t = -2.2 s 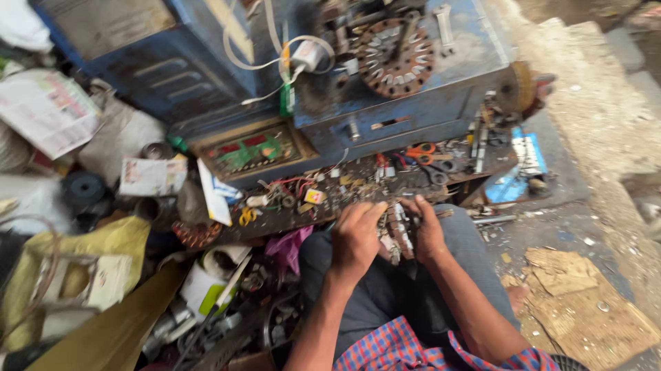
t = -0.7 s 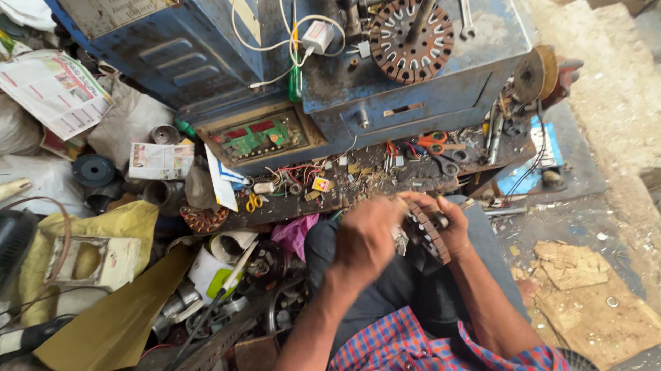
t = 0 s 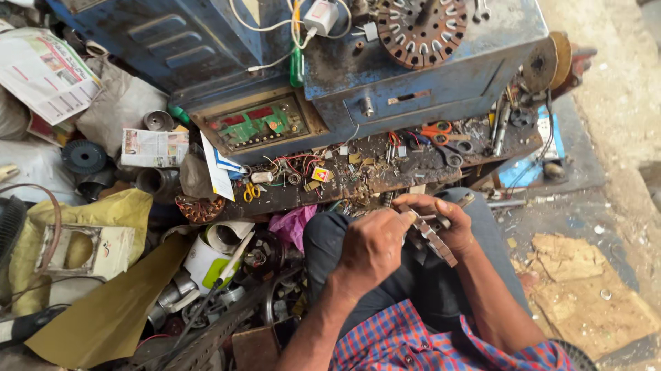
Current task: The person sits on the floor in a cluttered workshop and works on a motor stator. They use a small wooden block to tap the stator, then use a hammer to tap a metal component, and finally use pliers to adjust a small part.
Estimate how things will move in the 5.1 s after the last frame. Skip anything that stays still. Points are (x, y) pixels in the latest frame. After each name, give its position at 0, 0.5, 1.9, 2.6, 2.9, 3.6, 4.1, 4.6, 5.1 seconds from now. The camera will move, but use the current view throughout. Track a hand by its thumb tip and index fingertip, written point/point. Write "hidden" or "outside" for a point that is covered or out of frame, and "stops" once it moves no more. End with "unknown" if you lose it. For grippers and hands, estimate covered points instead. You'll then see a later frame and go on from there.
round slotted motor stator with shaft: (432, 236) (428, 236) (434, 237) (432, 236) (434, 233) (459, 243) (462, 243) (454, 248) (453, 248)
left hand: (402, 225)/(412, 217) (399, 220)/(404, 210) (406, 219)/(412, 214) (405, 213)/(409, 208) (406, 213)/(415, 205) (340, 213)/(346, 207) (349, 216)/(352, 212) (449, 245)/(453, 213) (432, 227)/(445, 211)
right hand: (444, 201)/(400, 200) (442, 202)/(401, 202) (438, 204)/(399, 203) (437, 200)/(404, 201) (437, 199)/(403, 200) (468, 213)/(421, 225) (472, 216)/(423, 231) (455, 215)/(417, 227) (457, 217)/(415, 226)

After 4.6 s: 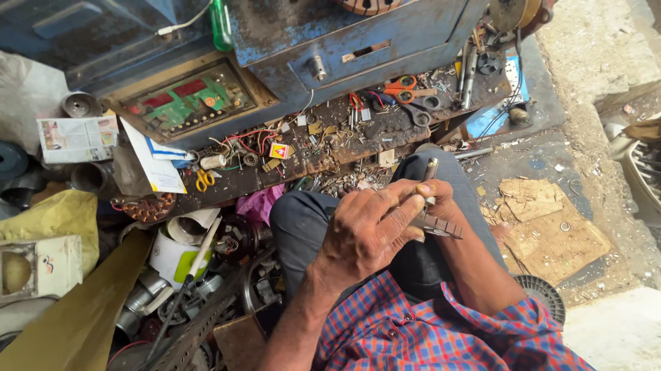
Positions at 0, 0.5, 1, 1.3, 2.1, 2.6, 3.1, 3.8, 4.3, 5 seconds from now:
round slotted motor stator with shaft: (428, 222) (427, 220) (427, 224) (429, 225) (429, 222) (430, 219) (429, 219) (431, 218) (431, 217) (439, 214)
left hand: (421, 232)/(422, 196) (400, 211)/(414, 192) (427, 239)/(398, 206) (430, 237)/(399, 208) (435, 236)/(404, 200) (434, 229)/(401, 209) (434, 233)/(402, 201) (438, 228)/(402, 206) (438, 229)/(401, 206) (389, 222)/(356, 222)
right hand: (426, 185)/(387, 203) (428, 187)/(385, 201) (423, 188)/(386, 200) (420, 188)/(388, 200) (424, 187)/(397, 202) (422, 184)/(394, 196) (422, 183)/(398, 195) (424, 183)/(398, 199) (423, 182)/(397, 195) (446, 177)/(399, 194)

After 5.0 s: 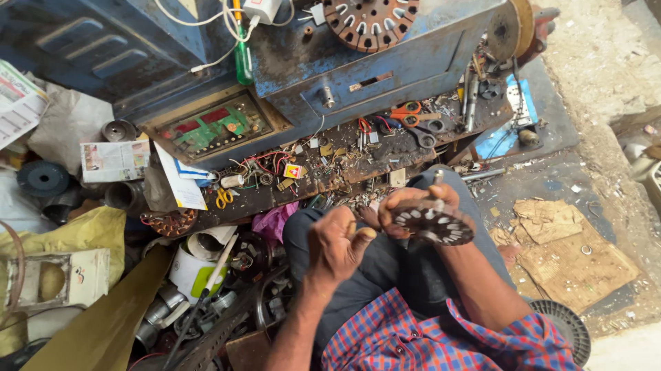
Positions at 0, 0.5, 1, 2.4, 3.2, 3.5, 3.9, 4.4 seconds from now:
round slotted motor stator with shaft: (433, 224) (420, 215) (395, 201) (343, 212) (388, 185) (370, 200) (366, 207) (362, 213)
thin flat metal blade tool: hidden hidden hidden (366, 260) (351, 283) hidden hidden hidden
left hand: (381, 229)/(353, 231) (376, 219)/(354, 229) (282, 215)/(304, 221) (302, 224)/(356, 213) (341, 244)/(354, 240) (346, 225)/(347, 220) (345, 215)/(349, 216) (335, 214)/(338, 217)
right hand: (438, 188)/(394, 204) (430, 178)/(382, 190) (413, 166)/(381, 167) (359, 233)/(352, 174) (384, 198)/(397, 149) (363, 227)/(373, 161) (364, 242)/(357, 172) (362, 248)/(353, 179)

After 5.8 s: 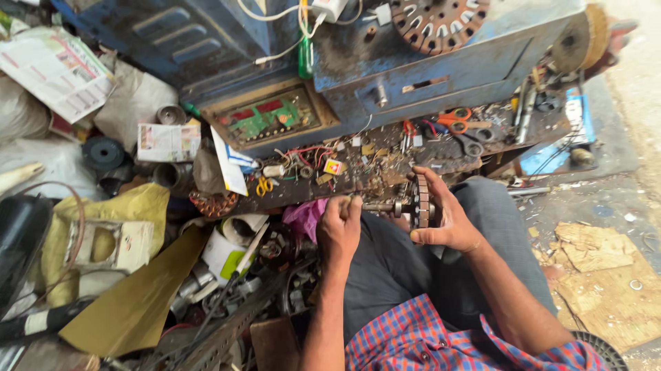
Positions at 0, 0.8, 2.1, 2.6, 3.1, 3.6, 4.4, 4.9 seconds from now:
round slotted motor stator with shaft: (419, 205) (419, 220) (425, 202) (425, 204) (422, 205) (418, 212) (410, 220) (429, 202)
left hand: (358, 204)/(352, 205) (381, 217)/(386, 212) (406, 215)/(410, 197) (401, 212)/(405, 202) (398, 213)/(398, 214) (397, 213)/(398, 213) (389, 206)/(391, 208) (340, 208)/(348, 200)
right hand: (415, 242)/(417, 171) (441, 218)/(410, 183) (413, 225)/(429, 165) (411, 231)/(423, 167) (410, 234)/(420, 170) (409, 236)/(417, 172) (403, 253)/(409, 180) (438, 202)/(441, 164)

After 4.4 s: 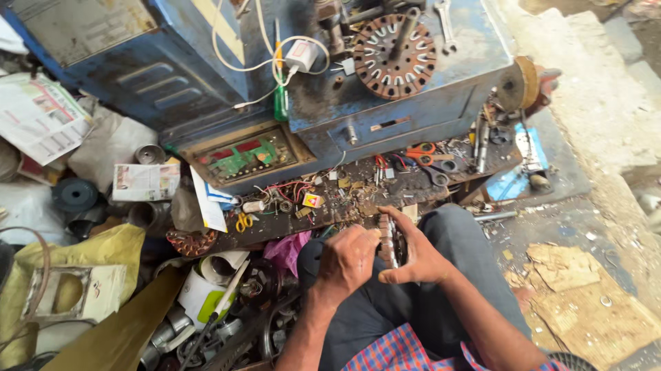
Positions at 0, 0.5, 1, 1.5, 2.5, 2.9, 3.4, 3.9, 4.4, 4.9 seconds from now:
round slotted motor stator with shaft: (388, 244) (405, 225) (418, 213) (430, 215) (428, 217) (427, 216) (426, 214) (428, 214) (425, 218) (434, 221)
thin flat metal blade tool: hidden hidden (341, 254) (337, 236) (342, 246) (343, 243) (344, 245) (344, 245) (361, 243) (374, 237)
left hand: (367, 232)/(369, 234) (322, 236)/(329, 228) (338, 230)/(342, 218) (340, 233)/(344, 219) (341, 233)/(345, 220) (342, 232)/(346, 219) (342, 232)/(346, 219) (342, 231)/(346, 218) (346, 220)/(369, 216) (373, 201)/(389, 202)
right hand: (384, 277)/(385, 206) (413, 225)/(414, 189) (440, 203)/(419, 198) (444, 203)/(423, 194) (446, 206)/(427, 199) (445, 204)/(427, 200) (444, 203)/(425, 201) (446, 203)/(427, 199) (453, 200)/(413, 197) (479, 206)/(414, 189)

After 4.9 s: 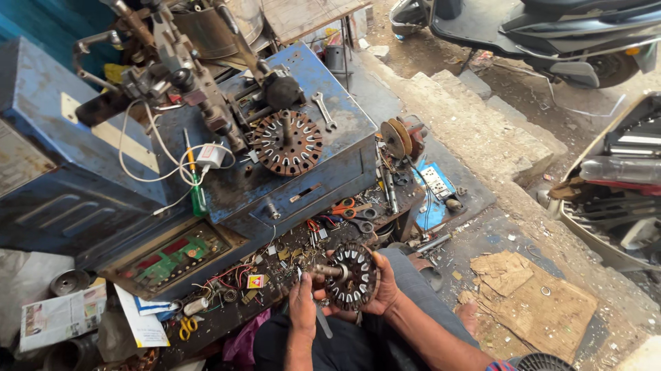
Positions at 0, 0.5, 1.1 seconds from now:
round slotted motor stator with shaft: (350, 276) (351, 278) (345, 258)
thin flat metal blade tool: (316, 308) (314, 281) outside
left hand: (304, 273)/(321, 269) (308, 271)/(323, 268) outside

